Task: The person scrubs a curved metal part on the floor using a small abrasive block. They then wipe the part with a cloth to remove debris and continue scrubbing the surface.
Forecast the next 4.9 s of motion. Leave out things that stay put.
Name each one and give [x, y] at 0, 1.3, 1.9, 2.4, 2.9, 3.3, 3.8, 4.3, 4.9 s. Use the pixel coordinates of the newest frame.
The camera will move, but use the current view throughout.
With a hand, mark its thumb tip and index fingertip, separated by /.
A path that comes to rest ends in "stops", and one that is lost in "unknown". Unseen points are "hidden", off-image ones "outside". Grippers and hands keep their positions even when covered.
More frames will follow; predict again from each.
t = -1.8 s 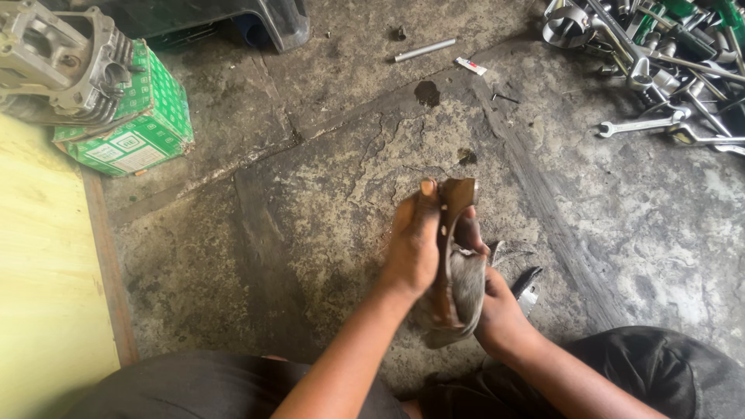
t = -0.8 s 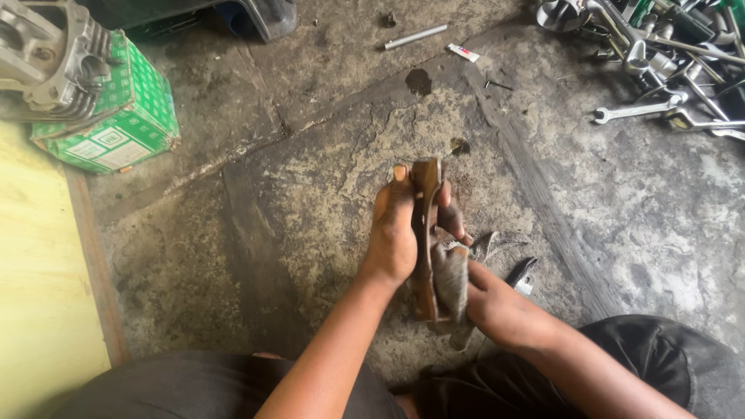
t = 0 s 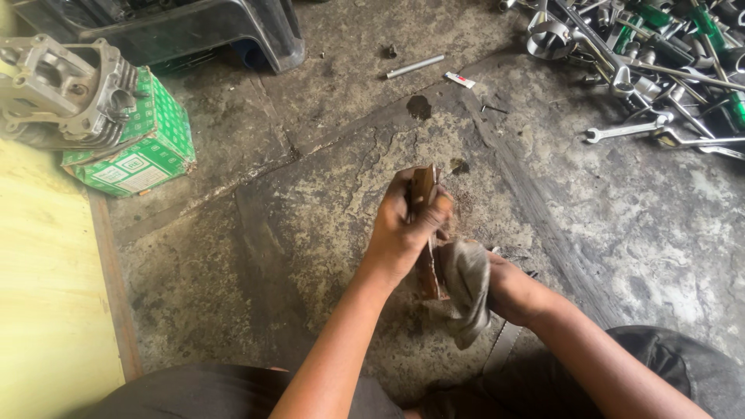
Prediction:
curved rusty metal brake shoe: [426, 239] [444, 258] [423, 247] [422, 244] [417, 248] [413, 234] [401, 246] [337, 258] [338, 275]
grey cloth rag: [466, 289] [464, 264] [449, 273] [451, 280] [455, 294] [459, 288] [483, 328] outside outside
left hand: [440, 197]/[437, 187] [457, 214]/[468, 218] [421, 201]/[444, 214] [422, 194]/[440, 197] [418, 184]/[410, 198] [395, 179]/[424, 186] [369, 171]/[419, 173] [288, 197]/[342, 182] [272, 226]/[301, 202]
right hand: [458, 265]/[437, 262] [462, 251]/[449, 258] [448, 263]/[436, 257] [455, 250]/[429, 255] [458, 256]/[431, 257] [462, 256]/[434, 257] [501, 327]/[482, 334] outside/[592, 402] [557, 329]/[533, 285]

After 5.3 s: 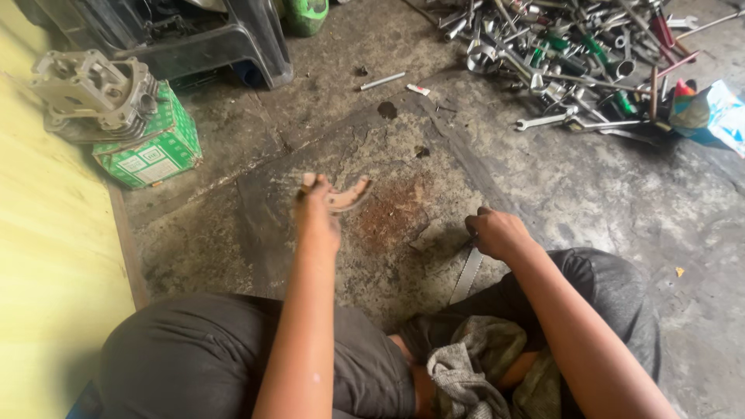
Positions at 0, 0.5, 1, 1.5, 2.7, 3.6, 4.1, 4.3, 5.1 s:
curved rusty metal brake shoe: [339, 198] [396, 204] [408, 208] [409, 201] [419, 206] [424, 204] stops
small dark abrasive stick: [475, 233] [441, 198] [463, 188] [464, 212] [443, 223] [451, 217] [458, 210] [445, 228] [442, 217]
left hand: [320, 178]/[322, 177] [382, 178]/[380, 194] [407, 211]/[399, 210] [401, 203]/[396, 207] [419, 231]/[409, 230] [420, 232]/[410, 230] [419, 236]/[415, 235] [418, 232]/[416, 230] [419, 230]/[410, 226]
right hand: [479, 238]/[474, 230] [445, 205]/[442, 187] [451, 178]/[447, 183] [457, 205]/[457, 208] [428, 218]/[439, 216] [436, 213]/[444, 211] [436, 205]/[445, 206] [431, 212]/[443, 213] [430, 208]/[438, 206]

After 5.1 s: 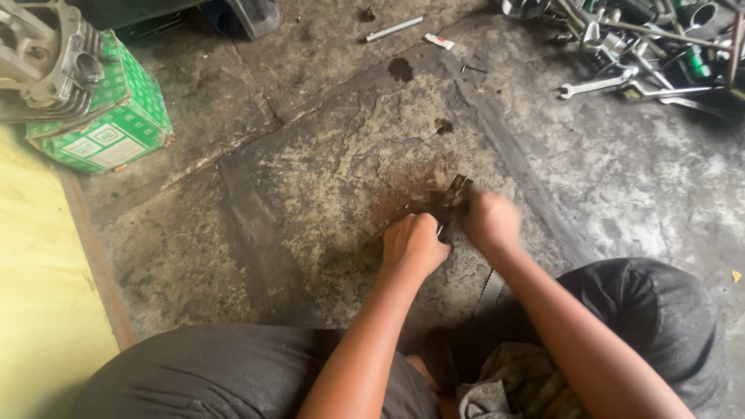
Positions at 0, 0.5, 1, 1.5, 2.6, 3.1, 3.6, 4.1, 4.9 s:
curved rusty metal brake shoe: [449, 206] [447, 209] [455, 212] [456, 216] [468, 226] [460, 221] [452, 232] [458, 198] [476, 188]
small dark abrasive stick: [464, 204] [558, 156] [506, 171] [497, 198] [483, 199] [490, 186] [484, 182] [505, 179] [556, 162]
left hand: [447, 246]/[435, 239] [440, 228]/[432, 223] [432, 237]/[429, 229] [448, 257]/[439, 251] [431, 218]/[440, 193] [455, 252]/[423, 257] [457, 277]/[426, 269] [438, 228]/[428, 238] [460, 190]/[457, 200]
right hand: [458, 210]/[467, 206] [567, 151]/[559, 158] [508, 175]/[502, 168] [492, 203]/[492, 196] [482, 200]/[480, 203] [492, 178]/[487, 192] [489, 174]/[481, 184] [470, 189]/[482, 183] [522, 152]/[519, 161]

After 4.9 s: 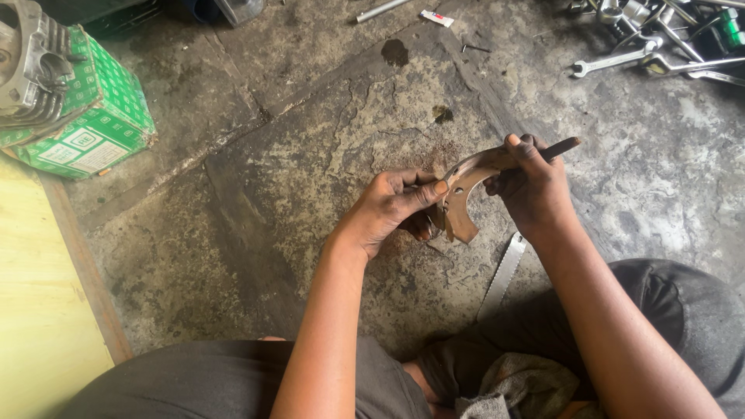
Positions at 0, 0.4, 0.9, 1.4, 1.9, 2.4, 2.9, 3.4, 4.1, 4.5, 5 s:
curved rusty metal brake shoe: [463, 183] [467, 185] [461, 202] [454, 237] [449, 245] [454, 231] [449, 242] [448, 226] [448, 215] stops
small dark abrasive stick: [554, 150] [550, 151] [522, 169] [499, 188] [491, 205] [476, 224] [475, 225] [482, 208] [471, 197] [460, 217] [472, 193]
left hand: [442, 189]/[443, 197] [446, 186]/[446, 193] [474, 237]/[440, 196] [432, 260]/[420, 255] [441, 284]/[422, 237] [444, 277]/[443, 235] [451, 310]/[435, 237] [428, 269]/[433, 222] [433, 262]/[436, 233] stops
right hand: [515, 140]/[513, 149] [511, 140]/[504, 154] [491, 161]/[488, 178] [488, 182]/[487, 203] [495, 206]/[492, 208] [472, 228]/[488, 226] [476, 227]/[482, 223] [475, 212]/[477, 206] [460, 202]/[469, 202] [452, 216]/[462, 211] [459, 203]/[470, 201]

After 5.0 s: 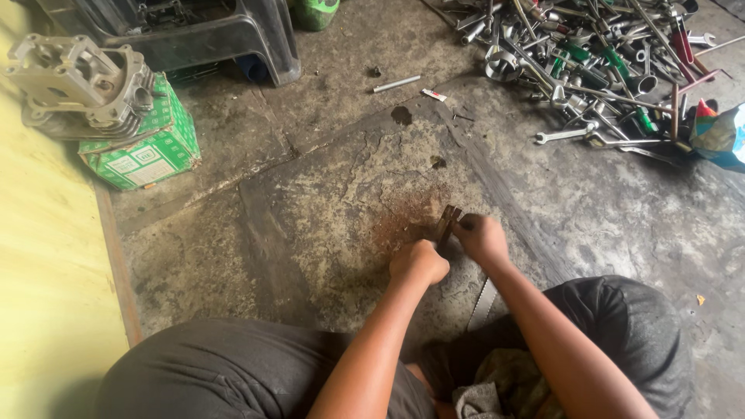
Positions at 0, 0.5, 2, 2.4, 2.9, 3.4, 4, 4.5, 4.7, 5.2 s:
small dark abrasive stick: [461, 225] [462, 224] [448, 243] [458, 223] [459, 225] [458, 229] [448, 244] [448, 240] [455, 231] [458, 226]

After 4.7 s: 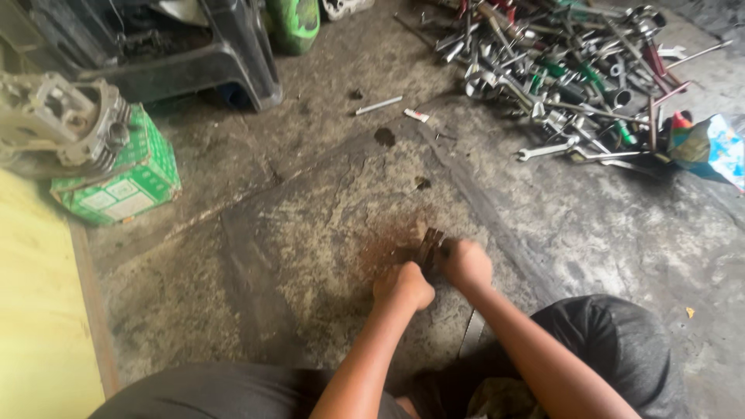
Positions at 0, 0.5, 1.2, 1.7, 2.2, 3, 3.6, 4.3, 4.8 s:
small dark abrasive stick: [443, 249] [446, 244] [435, 263] [439, 260] [445, 240] [440, 260] [436, 262] [446, 243] [437, 253]

